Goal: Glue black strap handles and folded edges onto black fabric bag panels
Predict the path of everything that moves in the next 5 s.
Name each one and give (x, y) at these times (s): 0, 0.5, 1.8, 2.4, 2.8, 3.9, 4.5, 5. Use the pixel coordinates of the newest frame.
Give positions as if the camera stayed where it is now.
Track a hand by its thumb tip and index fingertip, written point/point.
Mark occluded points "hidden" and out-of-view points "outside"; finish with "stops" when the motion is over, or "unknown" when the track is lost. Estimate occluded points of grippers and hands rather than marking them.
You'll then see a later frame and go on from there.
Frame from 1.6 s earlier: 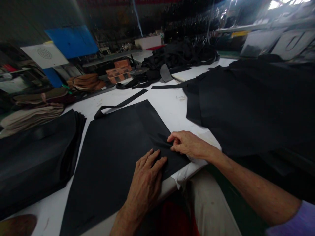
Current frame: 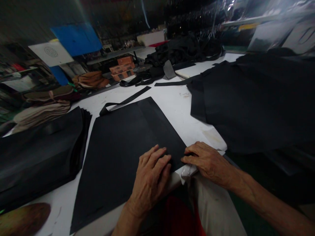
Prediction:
black fabric strap: (126, 101) (126, 101) (126, 101) (120, 108) (95, 119) (101, 166) stops
left hand: (167, 166)/(172, 158) (174, 172)/(179, 166) unknown
right hand: (191, 158)/(181, 161) (202, 152)/(189, 156) (108, 113)/(110, 113) (98, 114)/(103, 114) (80, 127)/(85, 127) (114, 201)/(105, 203) (109, 206)/(105, 207) (108, 208)/(107, 206)

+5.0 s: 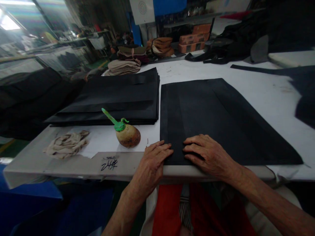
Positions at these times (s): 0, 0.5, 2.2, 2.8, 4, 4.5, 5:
left hand: (161, 157)/(175, 153) (172, 154)/(172, 154) (159, 156)/(166, 152) (167, 167)/(177, 155) (168, 169)/(179, 155) (168, 173)/(180, 157) (166, 177)/(175, 157)
right hand: (187, 154)/(183, 152) (187, 154)/(183, 152) (259, 180)/(265, 154) (260, 176)/(259, 155) (259, 180)/(257, 157) (271, 196)/(264, 172) (183, 188)/(179, 157)

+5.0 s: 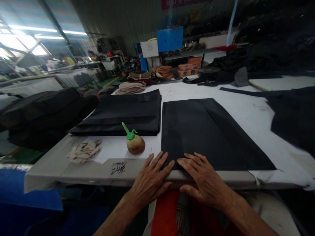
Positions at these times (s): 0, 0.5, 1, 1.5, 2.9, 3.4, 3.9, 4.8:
black fabric bag panel: (203, 131) (203, 131) (203, 131) (194, 136) (195, 126) (240, 107) (203, 97) (176, 94)
left hand: (167, 181)/(174, 163) (169, 181)/(171, 166) (169, 178)/(173, 166) (159, 148)/(157, 142) (245, 126)/(237, 121) (289, 41)/(273, 54) (234, 19)/(232, 36) outside
right hand: (181, 189)/(177, 163) (181, 187)/(176, 165) (181, 187)/(176, 165) (250, 138)/(247, 133) unknown

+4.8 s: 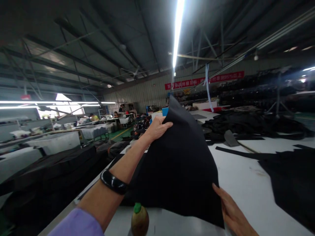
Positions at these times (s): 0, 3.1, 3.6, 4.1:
black fabric bag panel: (177, 167) (136, 182) (139, 183) (139, 184)
left hand: (174, 126)/(175, 125) (106, 195)/(105, 192) (91, 192)/(85, 194) (89, 194)/(85, 194)
right hand: (211, 184)/(204, 183) (156, 173)/(158, 166) (164, 160)/(167, 163) (165, 156)/(166, 158)

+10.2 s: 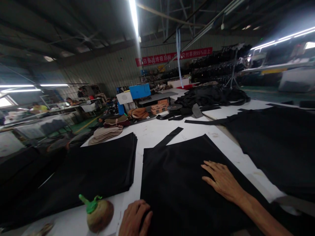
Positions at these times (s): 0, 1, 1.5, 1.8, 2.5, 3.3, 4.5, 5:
black fabric bag panel: (192, 184) (194, 188) (190, 141) (199, 193) (197, 198) (183, 176) (184, 179) (184, 179)
glue bottle with green nozzle: (100, 215) (100, 215) (100, 215) (100, 215) (100, 215) (100, 215) outside hidden
right hand: (203, 177)/(201, 166) outside/(182, 211) (229, 125)/(219, 129) (214, 148)/(212, 141) (209, 138)/(210, 143) (202, 178)/(200, 166) outside/(189, 228) unknown

